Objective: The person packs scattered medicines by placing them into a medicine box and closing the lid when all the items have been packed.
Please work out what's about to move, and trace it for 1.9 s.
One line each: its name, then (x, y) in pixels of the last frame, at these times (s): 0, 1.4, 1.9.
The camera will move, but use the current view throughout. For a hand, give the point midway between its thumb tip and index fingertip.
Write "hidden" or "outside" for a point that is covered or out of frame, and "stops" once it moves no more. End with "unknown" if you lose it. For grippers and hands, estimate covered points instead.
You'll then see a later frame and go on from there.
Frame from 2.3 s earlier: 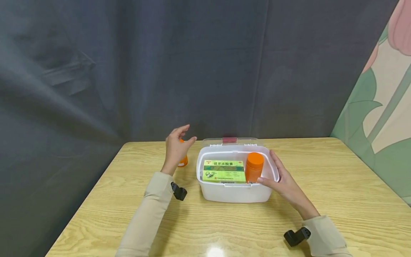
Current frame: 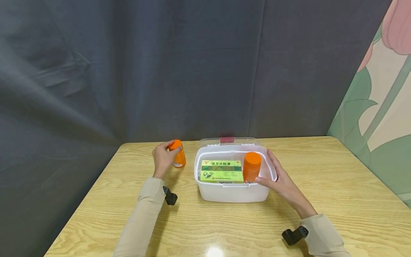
orange medicine bottle: (178, 153) (179, 143) (182, 139)
left hand: (182, 144) (184, 131) (187, 127)

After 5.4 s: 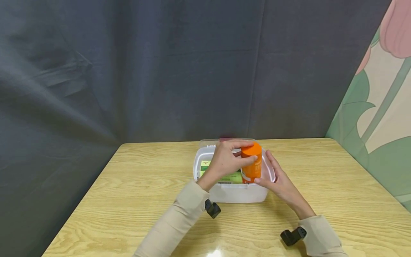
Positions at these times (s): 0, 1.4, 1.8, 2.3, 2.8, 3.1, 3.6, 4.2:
orange medicine bottle: (252, 162) (254, 171) (255, 172) stops
left hand: (260, 151) (263, 169) (262, 169) (262, 172) (262, 172) (261, 172) (256, 170) (226, 143)

